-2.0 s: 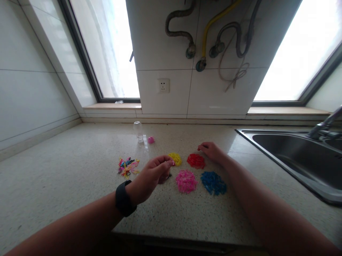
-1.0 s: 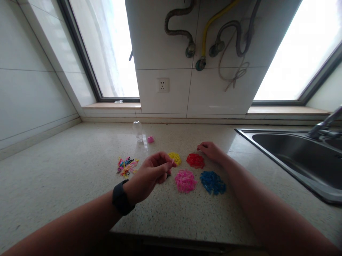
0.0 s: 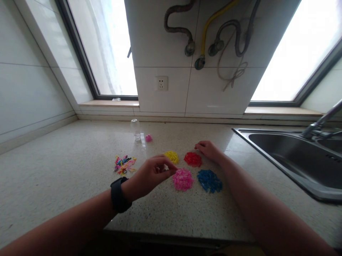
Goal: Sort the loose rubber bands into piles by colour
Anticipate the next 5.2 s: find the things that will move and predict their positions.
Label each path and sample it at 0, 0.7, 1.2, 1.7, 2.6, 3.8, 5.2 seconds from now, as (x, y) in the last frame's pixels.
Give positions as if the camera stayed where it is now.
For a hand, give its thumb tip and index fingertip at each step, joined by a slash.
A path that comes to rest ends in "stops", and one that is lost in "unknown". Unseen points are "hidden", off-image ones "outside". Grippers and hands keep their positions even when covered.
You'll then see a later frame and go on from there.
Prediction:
left hand: (176, 172)/(176, 172) (172, 184)/(176, 186) (170, 187)/(174, 186) (174, 186)/(174, 187) (193, 255)/(195, 243) (188, 250)/(194, 239) (188, 253)/(188, 242)
right hand: (196, 146)/(195, 149) (196, 146)/(195, 150) (196, 146)/(195, 150) (196, 146)/(195, 150) (196, 146)/(195, 150) (190, 139)/(189, 140) (140, 161)/(141, 161)

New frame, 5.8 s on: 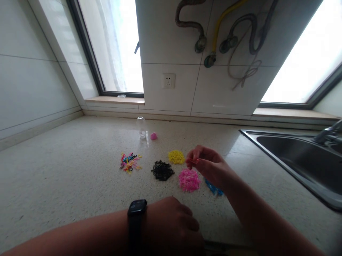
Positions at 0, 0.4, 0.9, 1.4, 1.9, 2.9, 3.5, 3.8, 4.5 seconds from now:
red rubber band: (192, 161) (194, 163) (192, 162) (195, 156) (197, 154) (199, 153) (200, 155) (201, 156) hidden
right hand: (195, 163)/(196, 161) (194, 163)/(195, 162) (193, 161)/(190, 156) (198, 156)/(196, 154) (200, 156)/(200, 154) (198, 156)/(198, 151) (200, 155)/(200, 153) (203, 154)/(201, 151) (198, 153)/(195, 151)

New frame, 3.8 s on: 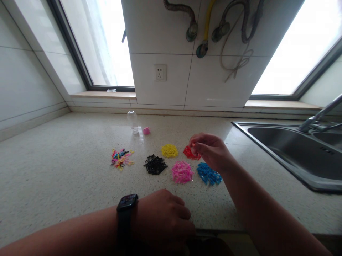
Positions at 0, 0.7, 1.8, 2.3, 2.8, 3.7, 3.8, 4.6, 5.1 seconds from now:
red rubber band: hidden hidden hidden hidden hidden hidden hidden (121, 150) (148, 151)
left hand: (189, 243)/(185, 235) (187, 242)/(184, 234) (187, 241)/(185, 235) (187, 241)/(186, 236) (185, 238)/(191, 239) (113, 153)/(115, 151) (112, 155)/(114, 152) (119, 151)/(119, 151) (144, 153)/(145, 153)
right hand: (194, 144)/(192, 142) (191, 145)/(188, 144) (196, 140)/(193, 140) stops

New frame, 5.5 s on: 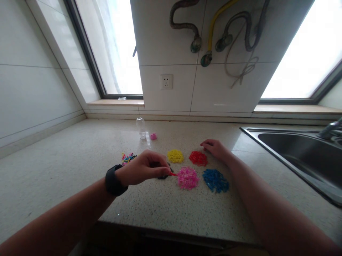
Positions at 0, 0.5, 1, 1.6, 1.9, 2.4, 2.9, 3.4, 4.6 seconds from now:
red rubber band: (173, 174) (179, 179) (177, 179) (187, 168) (194, 161) hidden hidden hidden hidden
left hand: (170, 173)/(168, 176) (176, 174)/(174, 182) (176, 172)/(173, 182) (188, 170)/(184, 171) (193, 163)/(187, 161) (202, 173)/(192, 168) outside/(203, 238) (208, 245)/(202, 237) (209, 248)/(206, 238)
right hand: (203, 145)/(200, 146) (203, 145)/(200, 146) (203, 145)/(200, 146) (202, 145)/(200, 147) (202, 145)/(199, 146) (201, 145)/(199, 147) (202, 146)/(200, 147) (202, 146)/(200, 147) (184, 140)/(182, 140)

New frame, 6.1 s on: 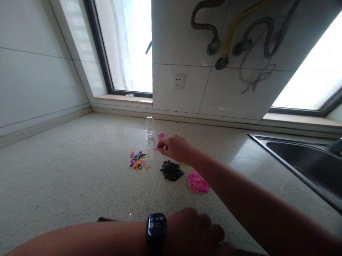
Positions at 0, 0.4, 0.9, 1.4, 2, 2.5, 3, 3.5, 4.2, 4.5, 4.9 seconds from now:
pink rubber band: (156, 149) (202, 148) (202, 156) (201, 161) (200, 161) (197, 162) (195, 166) (200, 155) (191, 170) hidden hidden
right hand: (160, 150)/(159, 150) (203, 150)/(202, 150) (205, 159)/(203, 159) (203, 163)/(203, 163) (203, 164)/(204, 163) (202, 166)/(200, 165) (199, 165)/(196, 166) (203, 157)/(200, 160) (193, 168)/(192, 171) stops

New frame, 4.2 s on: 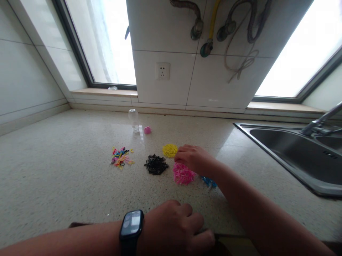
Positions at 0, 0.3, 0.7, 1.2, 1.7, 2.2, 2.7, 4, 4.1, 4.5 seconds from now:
left hand: (205, 244)/(203, 236) (206, 243)/(203, 236) (205, 243)/(205, 234) (205, 244)/(205, 235) (205, 244)/(204, 235) (204, 243)/(204, 235) (204, 242)/(205, 236) (119, 154)/(120, 151) (119, 154)/(121, 151) (120, 155)/(122, 154)
right hand: (178, 160)/(177, 163) (178, 160)/(178, 163) (178, 160)/(177, 163) (180, 160)/(173, 163) (181, 159)/(175, 162) (204, 136)/(199, 135) (203, 139)/(199, 138) stops

